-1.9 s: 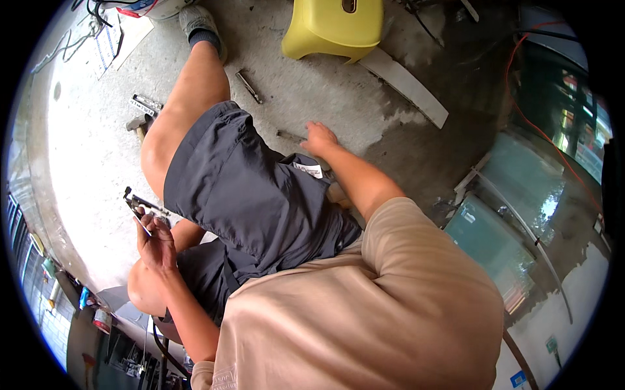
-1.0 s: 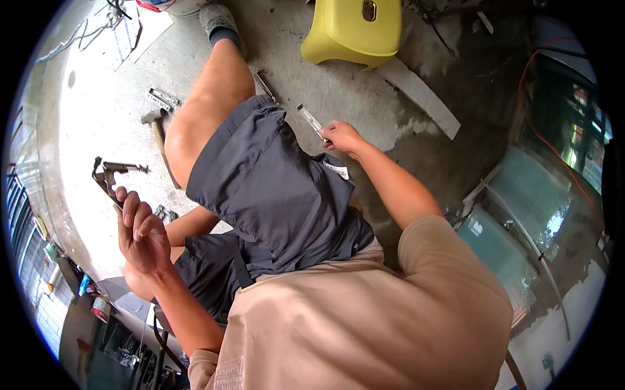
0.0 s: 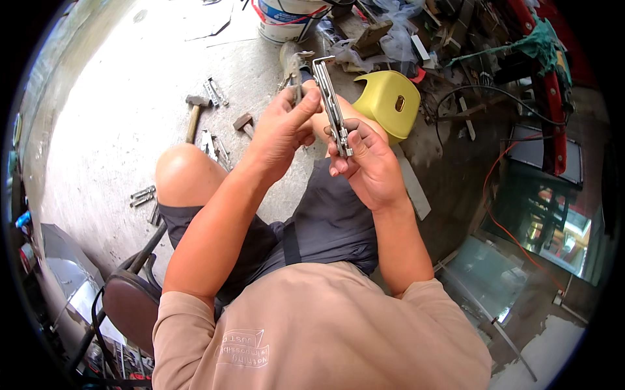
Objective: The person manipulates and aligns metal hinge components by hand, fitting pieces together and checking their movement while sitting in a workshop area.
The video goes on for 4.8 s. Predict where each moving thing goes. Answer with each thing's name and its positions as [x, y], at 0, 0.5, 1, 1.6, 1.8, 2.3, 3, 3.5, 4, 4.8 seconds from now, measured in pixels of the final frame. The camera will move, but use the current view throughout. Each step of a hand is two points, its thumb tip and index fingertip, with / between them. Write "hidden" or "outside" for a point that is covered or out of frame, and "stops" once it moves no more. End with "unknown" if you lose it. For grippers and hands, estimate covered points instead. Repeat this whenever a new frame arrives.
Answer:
metal corner hinge with slotted arm: [299, 78] [284, 78] [298, 86] [309, 109] [305, 111] [332, 97] [326, 101] [330, 109] [321, 106] [332, 120]
folding metal window hinge: [332, 105] [318, 110] [321, 107] [326, 114] [323, 115] [325, 117] [318, 122] [316, 129] [317, 129] [323, 140]
left hand: [313, 88]/[317, 97] [315, 92]/[313, 100] [319, 101]/[322, 113] [325, 116]/[334, 124] [323, 115]/[334, 124] [328, 124]/[334, 131] [326, 128]/[330, 138] [326, 139]/[331, 142] [328, 139]/[328, 136] [328, 150]/[332, 156]
right hand: [356, 131]/[335, 128] [349, 136]/[320, 133] [328, 158]/[329, 133] [331, 164]/[342, 144] [334, 160]/[343, 143] [337, 161]/[349, 149] [338, 163]/[349, 150] [342, 168]/[348, 152] [345, 160]/[352, 148] [340, 175]/[350, 162]

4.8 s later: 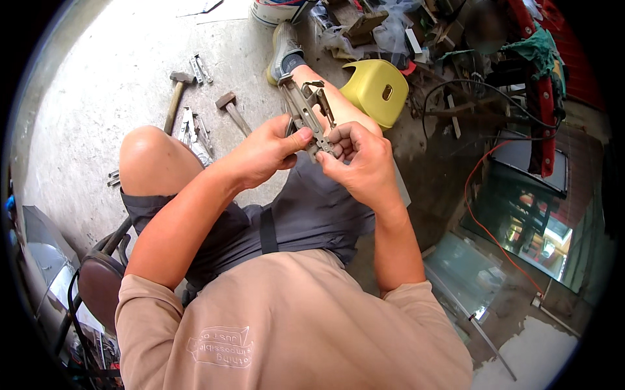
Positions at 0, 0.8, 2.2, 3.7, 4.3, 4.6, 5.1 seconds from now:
metal corner hinge with slotted arm: [317, 97] [321, 106] [282, 108] [280, 109] [280, 120] [276, 118] [254, 101]
folding metal window hinge: [307, 117] [303, 121] [309, 105] [308, 106] [303, 117] [311, 114] [291, 106]
left hand: [312, 128]/[315, 135] [308, 143]/[312, 146] [294, 113]/[309, 120] [295, 116]/[308, 118] [295, 125]/[308, 130] [288, 130]/[294, 136] [268, 110]/[280, 113]
right hand: [322, 155]/[334, 142] [343, 153]/[350, 138] [339, 151]/[347, 127] [338, 146]/[350, 129] [336, 137]/[337, 125] [338, 134]/[324, 139] [326, 134]/[303, 138]

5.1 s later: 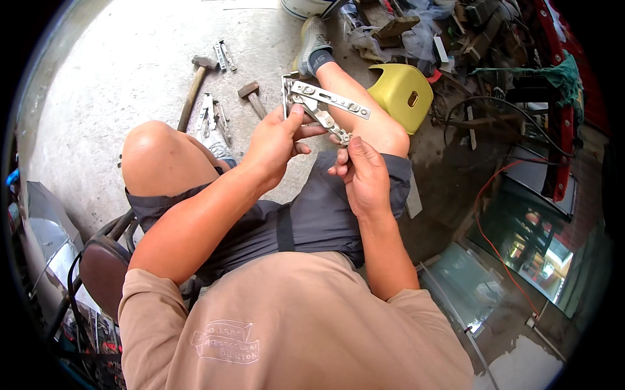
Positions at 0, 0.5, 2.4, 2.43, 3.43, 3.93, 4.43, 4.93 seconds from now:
metal corner hinge with slotted arm: [286, 96] [282, 88] [278, 77] [278, 76] [296, 84] [302, 98] [307, 98] [302, 100]
folding metal window hinge: [324, 105] [321, 104] [321, 102] [321, 102] [327, 117] [329, 123] [335, 125] [330, 119]
left hand: [300, 106]/[312, 111] [300, 102]/[308, 105] [296, 94]/[305, 94] [296, 94]/[305, 95] [307, 102]/[317, 104] [316, 119]/[326, 125] [319, 121]/[329, 126] [317, 120]/[332, 118]
right hand: [358, 137]/[334, 140] [350, 141]/[324, 144] [349, 147]/[322, 158] [351, 147]/[323, 157] [342, 140]/[339, 138] [341, 150]/[350, 133] [345, 154]/[358, 130] [323, 165]/[362, 125]

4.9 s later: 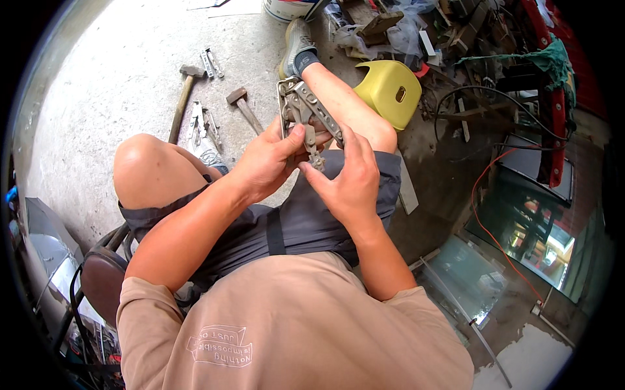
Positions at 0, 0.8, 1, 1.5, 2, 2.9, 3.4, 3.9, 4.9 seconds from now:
metal corner hinge with slotted arm: [284, 101] [279, 105] [280, 106] [284, 104] [286, 115] [292, 123] [300, 123] [299, 120] [291, 100]
folding metal window hinge: [312, 119] [305, 123] [306, 124] [305, 122] [302, 132] [314, 144] [320, 142] [320, 143] [304, 150]
left hand: [300, 120]/[315, 118] [300, 123]/[310, 114] [300, 124]/[309, 116] [298, 118]/[308, 121] [304, 133]/[310, 138] [314, 152]/[315, 152] [314, 147]/[318, 143] [304, 138]/[320, 155] [279, 119]/[300, 138]
right hand: [309, 165]/[345, 122] [305, 163]/[316, 144] [305, 163]/[315, 146] [308, 165]/[316, 146] [309, 173]/[320, 160] [327, 186]/[337, 174] [326, 177]/[334, 170] [329, 171]/[320, 173] [336, 188]/[339, 190]

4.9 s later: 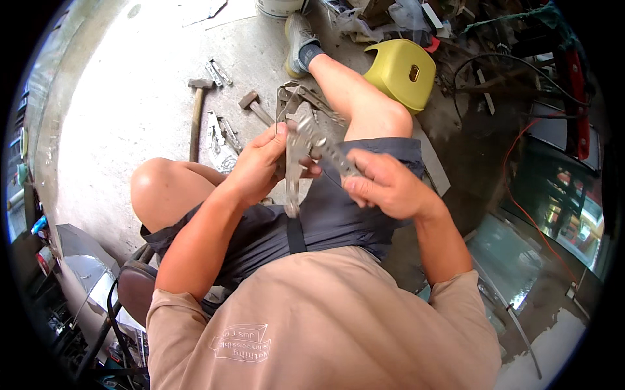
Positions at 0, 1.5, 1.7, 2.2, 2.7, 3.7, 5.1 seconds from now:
metal corner hinge with slotted arm: [291, 99] [274, 91] [280, 95] [271, 93] [299, 111] [296, 108] [292, 99]
folding metal window hinge: [311, 148] [389, 103] [393, 103] [387, 105] [378, 103] [388, 116] [398, 112]
left hand: [282, 121]/[308, 136] [247, 104]/[301, 95] [254, 116]/[310, 103] [266, 111]/[301, 99] [291, 127]/[321, 122] [289, 134]/[329, 124] [262, 114]/[305, 111]
right hand: [347, 184]/[351, 186] [407, 126]/[395, 136] [407, 126]/[395, 135] [406, 129]/[389, 137] [401, 131]/[385, 136] [349, 121]/[336, 115] [357, 126]/[342, 120]

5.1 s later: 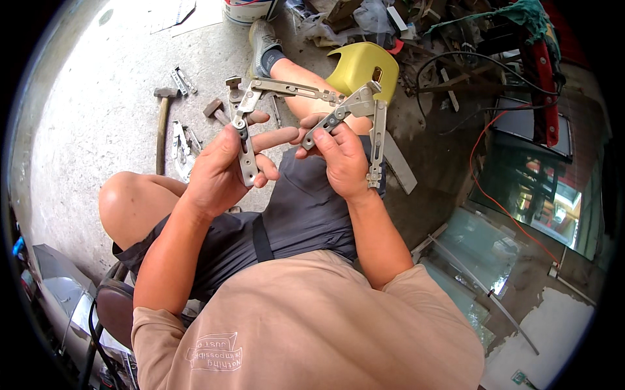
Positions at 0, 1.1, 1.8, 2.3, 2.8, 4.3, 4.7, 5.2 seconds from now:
metal corner hinge with slotted arm: [254, 105] [253, 103] [256, 105] [259, 107] [259, 108] [271, 119] [259, 109] [240, 112]
folding metal window hinge: [359, 113] [384, 124] [416, 100] [412, 96] [412, 97] [408, 98] [373, 98] [326, 120]
left hand: [225, 121]/[267, 117] [231, 120]/[268, 105] [234, 124]/[269, 114] [238, 128]/[269, 120] [240, 130]/[270, 122] [256, 145]/[278, 132] [222, 119]/[268, 112] [198, 120]/[267, 106]
right hand: [318, 129]/[304, 124] [332, 133]/[318, 128] [373, 103]/[359, 89] [372, 108]/[348, 95] [373, 111]/[351, 102] [384, 123]/[357, 120] [349, 122]/[336, 131] [304, 146]/[289, 167]

